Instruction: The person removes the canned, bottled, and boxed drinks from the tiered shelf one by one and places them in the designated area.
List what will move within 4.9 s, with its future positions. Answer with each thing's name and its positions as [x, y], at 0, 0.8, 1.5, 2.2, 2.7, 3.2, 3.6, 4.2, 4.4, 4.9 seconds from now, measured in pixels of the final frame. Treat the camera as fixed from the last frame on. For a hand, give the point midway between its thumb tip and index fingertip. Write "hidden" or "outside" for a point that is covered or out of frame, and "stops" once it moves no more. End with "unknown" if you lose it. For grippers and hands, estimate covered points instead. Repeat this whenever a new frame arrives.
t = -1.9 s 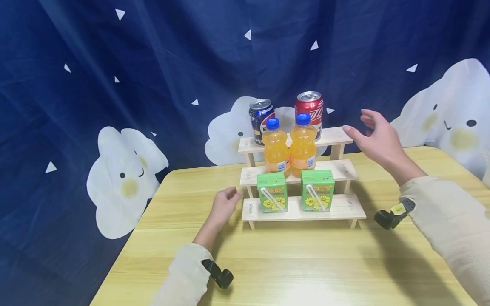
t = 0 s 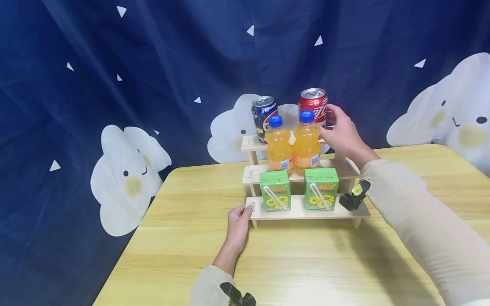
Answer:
red Coca-Cola can: [313, 109] [313, 108] [313, 109] [314, 109] [320, 108] [328, 108] [329, 108] [338, 109] [342, 109] [348, 109]
right hand: [320, 113] [315, 116] [316, 117] [318, 117] [322, 114] [329, 113] [330, 113] [339, 111] [343, 111] [349, 111]

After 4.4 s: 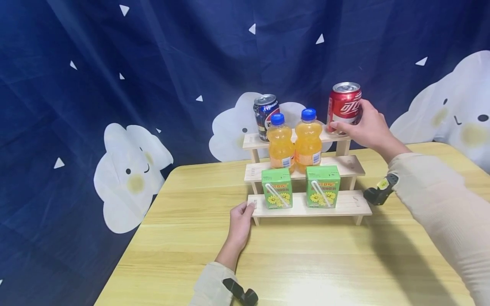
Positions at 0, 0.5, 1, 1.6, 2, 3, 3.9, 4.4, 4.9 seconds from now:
red Coca-Cola can: [343, 107] [350, 107] [353, 108] [366, 107] [380, 110] [397, 141] [405, 159] stops
right hand: [344, 109] [351, 109] [355, 109] [365, 111] [378, 115] [396, 145] [407, 162] stops

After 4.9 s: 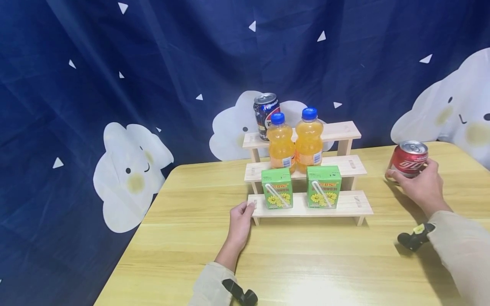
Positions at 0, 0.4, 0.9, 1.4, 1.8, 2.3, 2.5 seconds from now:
right hand: [410, 165] [414, 155] [419, 130] [391, 108] [360, 94] [324, 75] [314, 70]

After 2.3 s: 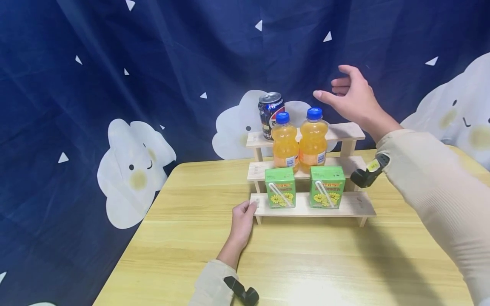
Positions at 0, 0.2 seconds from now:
right hand: [330, 75] [320, 70]

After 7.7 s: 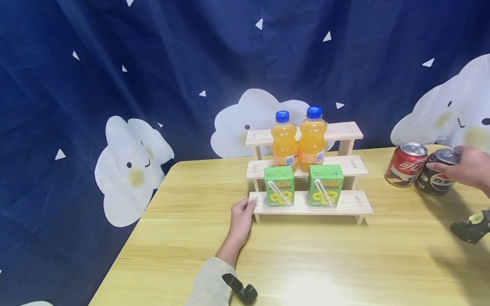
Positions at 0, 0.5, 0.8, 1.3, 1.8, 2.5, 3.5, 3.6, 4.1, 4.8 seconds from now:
orange drink bottle with blue cap: [312, 139] [312, 139] [312, 139] [312, 139] [312, 139] [312, 138] [312, 138] [313, 138] [318, 138] [344, 138]

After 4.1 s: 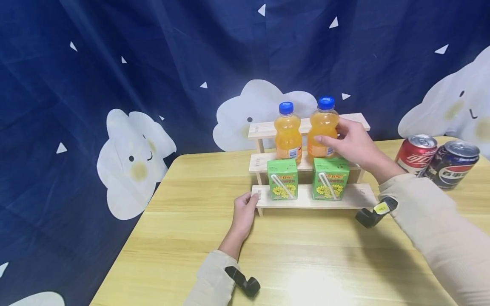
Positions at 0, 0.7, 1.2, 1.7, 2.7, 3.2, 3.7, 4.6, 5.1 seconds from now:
orange drink bottle with blue cap: [322, 131] [350, 131] [366, 131] [378, 130] [411, 149] [416, 163] [417, 166] stops
right hand: [318, 131] [347, 129] [363, 130] [375, 130] [411, 148] [416, 163] [417, 167] [420, 163] [437, 142]

